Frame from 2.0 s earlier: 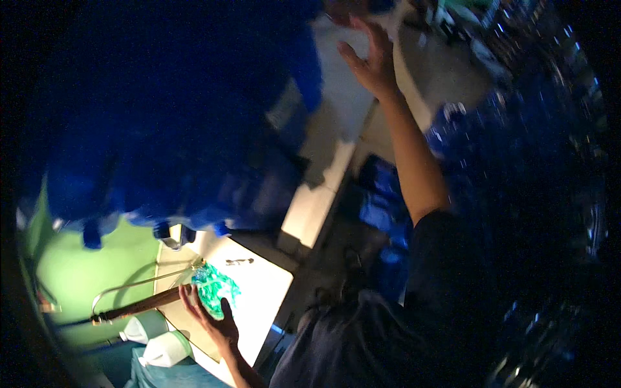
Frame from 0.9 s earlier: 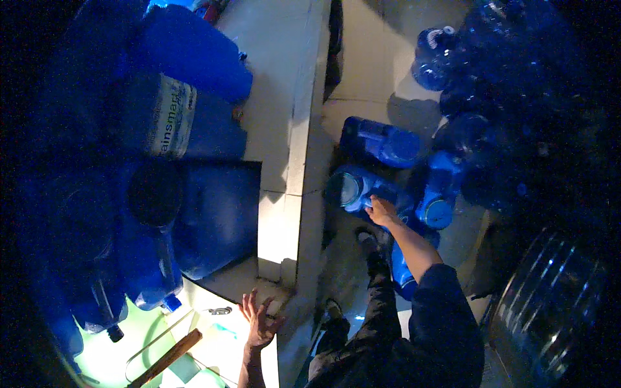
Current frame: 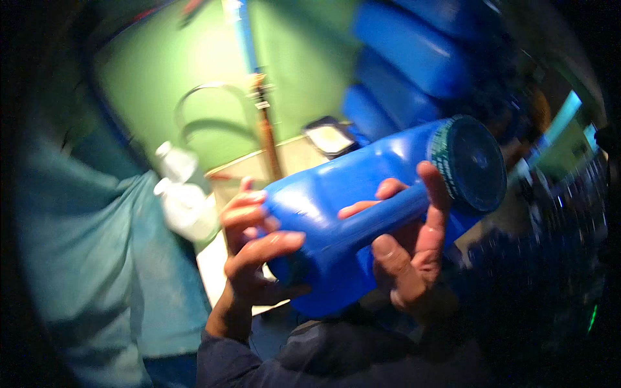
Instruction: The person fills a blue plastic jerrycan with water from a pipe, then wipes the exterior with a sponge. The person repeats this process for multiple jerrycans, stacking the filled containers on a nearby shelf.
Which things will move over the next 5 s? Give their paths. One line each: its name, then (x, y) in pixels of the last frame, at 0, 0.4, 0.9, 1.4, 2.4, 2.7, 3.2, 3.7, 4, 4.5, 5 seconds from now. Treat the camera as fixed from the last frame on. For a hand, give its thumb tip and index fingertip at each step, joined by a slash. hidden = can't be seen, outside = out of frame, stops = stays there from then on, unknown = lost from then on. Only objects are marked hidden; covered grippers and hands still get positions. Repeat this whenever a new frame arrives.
blue plastic jerrycan: (364, 213) (288, 195) (295, 224) (300, 223) (297, 225) (297, 226) (296, 221) (290, 222) (291, 221) (297, 221) (291, 219)
large blue screw cap: (470, 164) (321, 162) (316, 198) (322, 197) (318, 194) (318, 195) (309, 192) (298, 193) (302, 191) (315, 188) (318, 187)
small blue spout cap: (287, 266) (241, 208) (256, 231) (254, 232) (252, 234) (252, 236) (259, 233) (258, 233) (256, 233) (258, 229) (260, 226)
black-handled knife: (367, 198) (367, 198) (367, 198) (367, 198) (367, 198) (367, 198) (367, 198) (367, 198) (367, 198) (360, 197) (333, 191)
green plastic cap seal: (439, 160) (322, 175) (312, 209) hidden hidden hidden hidden hidden hidden (308, 205) (321, 206)
left hand: (321, 283)/(299, 236) (260, 209)/(243, 206) (263, 231)/(261, 230) (256, 235)/(258, 238) (245, 239)/(247, 245) (245, 241)/(246, 244) (265, 245)/(262, 250) (268, 243)/(265, 243) (248, 236)/(244, 233) (260, 208)/(250, 204) (329, 203)/(309, 182)
right hand: (385, 244)/(428, 163) (283, 196)/(297, 168) (284, 225)/(294, 205) (261, 249)/(257, 229) (257, 242)/(250, 231) (257, 242)/(247, 226) (265, 240)/(254, 227) (274, 235)/(254, 221) (270, 239)/(252, 218) (365, 203)/(366, 193) (336, 199)/(335, 192)

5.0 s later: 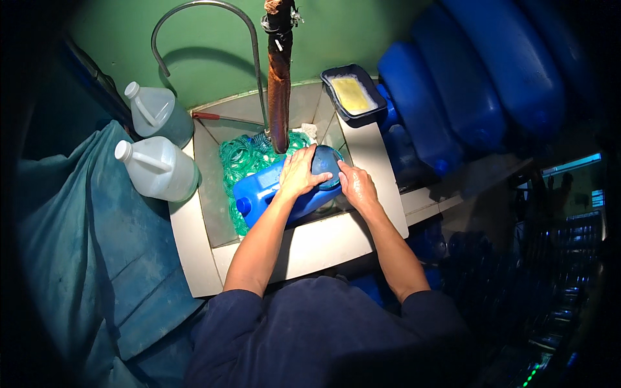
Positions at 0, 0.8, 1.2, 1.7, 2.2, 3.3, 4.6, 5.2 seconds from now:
large blue screw cap: (326, 166) (331, 179) (332, 190) (332, 190) (332, 190) (312, 179) (325, 173) (318, 169)
small blue spout cap: (244, 205) (244, 212) (241, 207) (241, 207) (241, 207) (229, 192) stops
black-handled knife: (340, 163) (368, 179) (376, 174) stops
green plastic cap seal: (321, 177) (346, 184) (345, 171) (331, 165) (338, 206) hidden hidden hidden
left hand: (332, 177)/(313, 144) (334, 190)/(318, 152) (340, 170)/(337, 163) (324, 165)/(320, 163) (285, 155)/(281, 157) (277, 194)/(269, 182) (251, 184)/(239, 179) (286, 193)/(267, 189)
right hand: (342, 175)/(342, 164) (359, 149)/(360, 143) (352, 174)/(354, 165) (333, 171)/(334, 170) (341, 186)/(342, 188) (311, 204)/(300, 175) (238, 158)/(249, 159) (350, 96)/(356, 81)

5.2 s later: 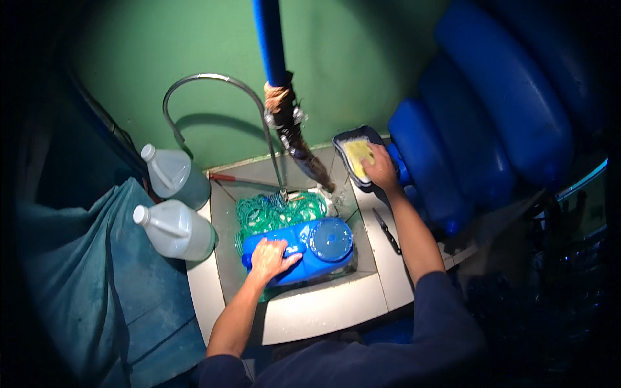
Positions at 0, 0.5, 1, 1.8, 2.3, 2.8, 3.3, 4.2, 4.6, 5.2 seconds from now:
blue plastic jerrycan: (296, 252) (297, 246) (298, 246) (305, 244) (309, 247) (307, 243) (302, 242) (302, 263) (303, 267) (301, 277)
large blue screw cap: (331, 239) (329, 232) (350, 228) (350, 225) (358, 232) (360, 233) (357, 246) (351, 270) (362, 296) (306, 314)
small blue spout cap: (247, 260) (251, 249) (254, 248) hidden hidden (263, 229) (262, 223) (259, 281) (252, 316) (213, 311)
yellow sponge: (359, 157) (327, 223) (305, 240) (273, 237) (269, 228) (293, 271) (333, 236) (312, 249) (292, 252) (352, 221)
left hand: (300, 259)/(282, 254) (303, 246)/(285, 243) (315, 241)/(304, 228) (290, 255)/(278, 240) (271, 234)/(272, 224) (268, 254)/(287, 256) (304, 243)/(300, 228) (334, 279)/(309, 270) (340, 318)/(308, 315) (286, 328)/(258, 314)
right hand: (363, 160)/(368, 143) (317, 220)/(313, 209) (310, 214)/(301, 212) (302, 243)/(297, 231) (307, 246)/(302, 234) (306, 239)/(304, 226) (329, 245)/(333, 224) (303, 258)/(293, 254) (291, 258)/(278, 253) (336, 217)/(337, 216)

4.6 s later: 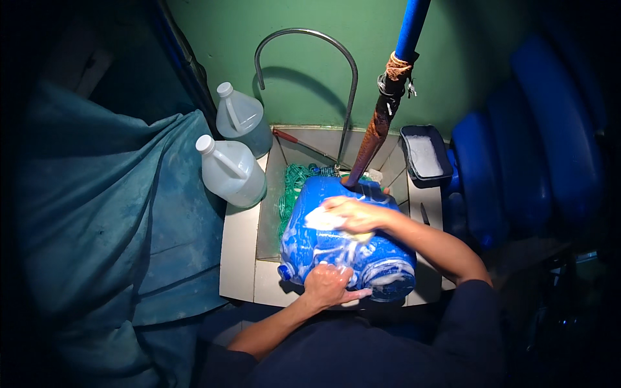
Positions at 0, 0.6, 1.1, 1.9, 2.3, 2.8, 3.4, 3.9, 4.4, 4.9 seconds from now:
blue plastic jerrycan: (344, 238) (350, 249) (346, 253) (339, 229) (323, 218) (351, 226) (360, 224) stops
large blue screw cap: (390, 281) (344, 286) (311, 289) (364, 244) (349, 206) (385, 224) (397, 221) stops
small blue spout cap: (284, 272) (255, 260) (259, 271) (265, 289) hidden hidden hidden hidden hidden (315, 202)
yellow sponge: (338, 221) (395, 209) (407, 215) (423, 203) (432, 196) (424, 155) stops
brown cloth hose sleeve: (370, 145) (370, 145) (370, 145) (370, 145) (370, 145) (370, 145) (356, 157) (362, 161) (343, 158) (357, 160)
left hand: (369, 294)/(339, 283) (318, 290)/(294, 269) (289, 287)/(270, 278) (328, 266)/(320, 264) (312, 219)/(302, 223) (349, 206)/(344, 197) (326, 211)/(326, 193) (325, 207)/(316, 194) (306, 213)/(304, 211) (308, 211)/(314, 200)
right hand: (338, 226)/(327, 217) (385, 200)/(385, 200) (402, 196)/(393, 199) (394, 241)/(381, 227) (445, 190)/(433, 185) (363, 217)/(370, 207) (305, 194)/(313, 191) (319, 191)/(327, 193) (306, 208)/(310, 203) (325, 199)/(329, 196)

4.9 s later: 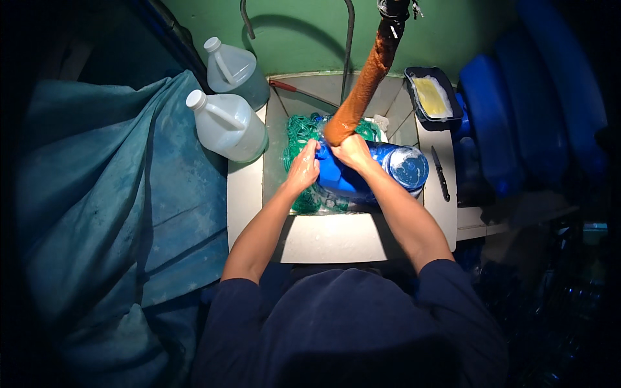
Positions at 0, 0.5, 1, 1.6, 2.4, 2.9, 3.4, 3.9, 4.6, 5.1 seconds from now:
blue plastic jerrycan: (367, 173) (365, 171) (367, 170) (367, 173) (348, 159) (350, 156) (348, 155) (350, 162) (337, 165) (339, 159)
large blue screw cap: (408, 168) (407, 170) (406, 171) (405, 172) (384, 139) (384, 139) (385, 138) (385, 146) (373, 161) (377, 147)
small blue spout cap: (318, 149) (318, 155) (317, 153) (323, 153) (307, 153) (298, 153) hidden hidden (290, 163) (290, 155)
brown cloth hose sleeve: (360, 95) (369, 94) (369, 96) (368, 97) (385, 86) (388, 91) (370, 108) (406, 93) (379, 91) (409, 102)
left hand: (312, 159)/(318, 147) (311, 157)/(315, 152) (324, 157)/(317, 154) (331, 156)/(328, 143) (354, 155)/(357, 142) (357, 150)/(343, 144) (351, 136)/(337, 134) (358, 155)/(347, 154) (341, 170)/(337, 156) (339, 162)/(335, 147)
right hand: (329, 144)/(333, 141) (339, 148)/(343, 142) (337, 141)/(343, 142) (341, 139)/(346, 137) (397, 120)/(390, 115) (421, 138)/(412, 131) (340, 166)/(349, 165) (395, 149)/(408, 144) (333, 119)/(343, 126) (388, 154)/(395, 153)

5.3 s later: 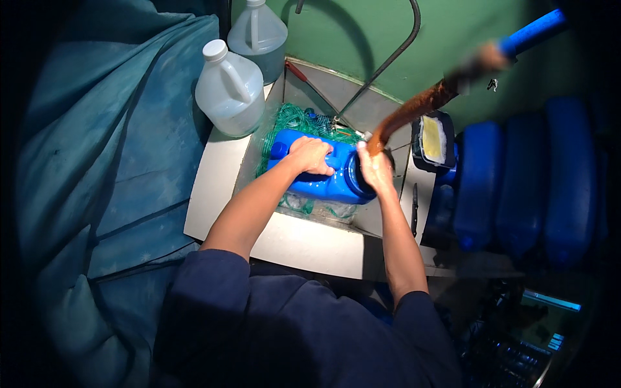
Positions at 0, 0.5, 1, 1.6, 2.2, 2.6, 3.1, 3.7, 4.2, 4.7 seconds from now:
blue plastic jerrycan: (323, 168) (319, 169) (325, 161) (318, 178) (337, 171) (347, 171) (395, 151) (407, 208) (408, 215) (414, 205)
small blue spout cap: (278, 149) (280, 150) (283, 143) (240, 156) (277, 181) (297, 195) hidden hidden hidden (488, 270)
brown cloth hose sleeve: (406, 113) (387, 108) (414, 141) (418, 123) (451, 135) (447, 101) stops
left hand: (329, 173)/(325, 157) (328, 174)/(324, 155) (332, 166)/(328, 149) (292, 185)/(287, 167) (359, 171)/(335, 162) (372, 140)/(362, 160) (324, 102)/(335, 100) (325, 175)/(319, 178) (333, 157)/(314, 182) (403, 107)/(426, 95)
right hand: (360, 146)/(362, 148) (353, 146)/(358, 144) (370, 189)/(379, 175) (384, 150)/(371, 148) (384, 152)/(388, 147) (368, 185)/(382, 170) (456, 197)/(461, 144) (487, 248)/(495, 198) (481, 253)/(493, 201) (459, 253)/(445, 236)

